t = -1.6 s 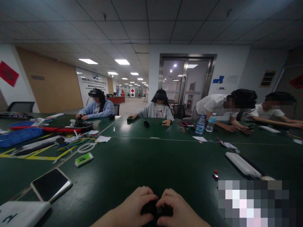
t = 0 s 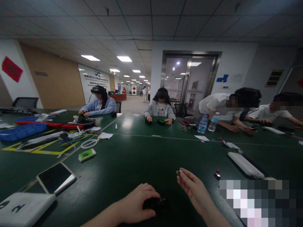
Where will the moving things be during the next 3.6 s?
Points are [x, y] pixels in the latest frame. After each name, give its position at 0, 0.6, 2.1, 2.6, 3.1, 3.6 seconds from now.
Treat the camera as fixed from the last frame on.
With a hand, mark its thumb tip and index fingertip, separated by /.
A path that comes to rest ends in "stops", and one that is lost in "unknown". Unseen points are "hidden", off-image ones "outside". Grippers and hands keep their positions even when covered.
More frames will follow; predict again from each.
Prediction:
right hand: [181, 173]/[180, 170] [179, 173]/[178, 171] [163, 205]/[158, 211] [161, 202]/[157, 209] [161, 203]/[156, 209] [161, 206]/[154, 210]

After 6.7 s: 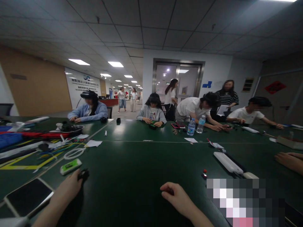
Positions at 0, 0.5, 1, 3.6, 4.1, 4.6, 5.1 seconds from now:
black computer mouse: hidden [83, 175] hidden hidden [77, 176] [103, 174] [147, 211]
right hand: [162, 194]/[160, 191] [162, 193]/[160, 191] [162, 194]/[160, 192] [162, 194]/[160, 192] [162, 194]/[160, 192] [162, 195]/[159, 191] outside/[148, 214]

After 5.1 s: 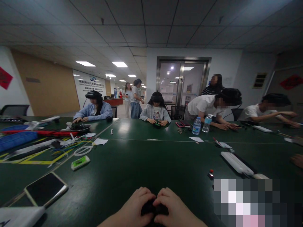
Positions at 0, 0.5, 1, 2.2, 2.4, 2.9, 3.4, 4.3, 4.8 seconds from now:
black computer mouse: [152, 208] [151, 208] [152, 206] [151, 201] [151, 201] [150, 201] [151, 202] [122, 170] [97, 167]
small USB receiver: hidden hidden [179, 171] [176, 173] [166, 179] hidden hidden hidden hidden
left hand: [149, 219]/[158, 206] [150, 218]/[158, 206] [150, 217]/[158, 202] [149, 211]/[156, 196] [149, 211]/[156, 195] [148, 212]/[155, 193] [148, 212]/[155, 193] [118, 176]/[124, 170] [95, 168]/[96, 164]
right hand: [158, 225]/[153, 211] [160, 214]/[153, 209] [180, 170]/[180, 168] [175, 175]/[177, 171] [167, 184]/[166, 175] [157, 208]/[153, 200] [157, 209]/[152, 203] [169, 188]/[166, 185] [169, 190]/[166, 186]

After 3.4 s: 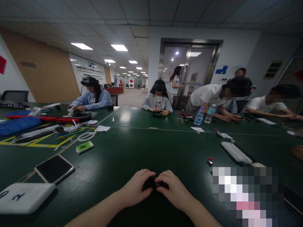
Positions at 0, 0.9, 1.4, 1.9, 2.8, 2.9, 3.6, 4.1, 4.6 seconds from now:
black computer mouse: [152, 183] [125, 155] [101, 152] [99, 152] [96, 153] [96, 153] [96, 154] [151, 174] [152, 174]
left hand: [150, 191]/[157, 176] [121, 160]/[126, 155] [99, 152]/[99, 149] unknown
right hand: [158, 189]/[154, 184] [169, 173]/[167, 169] [169, 174]/[166, 170] [169, 174]/[166, 170] [169, 174]/[166, 171] [169, 174]/[166, 171] [170, 168]/[168, 166] [168, 161]/[165, 161] [158, 172]/[158, 169]

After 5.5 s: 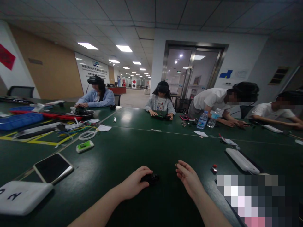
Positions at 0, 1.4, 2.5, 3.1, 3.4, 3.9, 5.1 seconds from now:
black computer mouse: [151, 178] [149, 177] [148, 179] [141, 166] [105, 152] [100, 153] hidden
left hand: [148, 185]/[155, 174] [148, 185]/[153, 172] [148, 185]/[152, 177] [136, 172]/[144, 168] [103, 155]/[106, 150] [96, 156]/[99, 151] unknown
right hand: [178, 163]/[178, 161] [157, 179]/[154, 173] [156, 184]/[151, 180] [167, 174]/[165, 170] [172, 172]/[169, 168] stops

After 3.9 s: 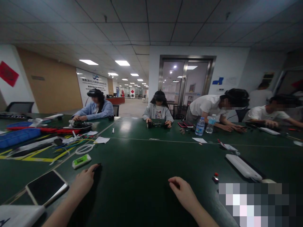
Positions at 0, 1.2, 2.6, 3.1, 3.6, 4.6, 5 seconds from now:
black computer mouse: [97, 167] hidden hidden [91, 174] [92, 174] [152, 203] [151, 201]
right hand: [172, 184]/[168, 182] [172, 186]/[168, 182] [172, 186]/[168, 182] [172, 186]/[168, 182] [172, 186]/[168, 182] [157, 216]/[153, 204] [171, 178]/[169, 174]

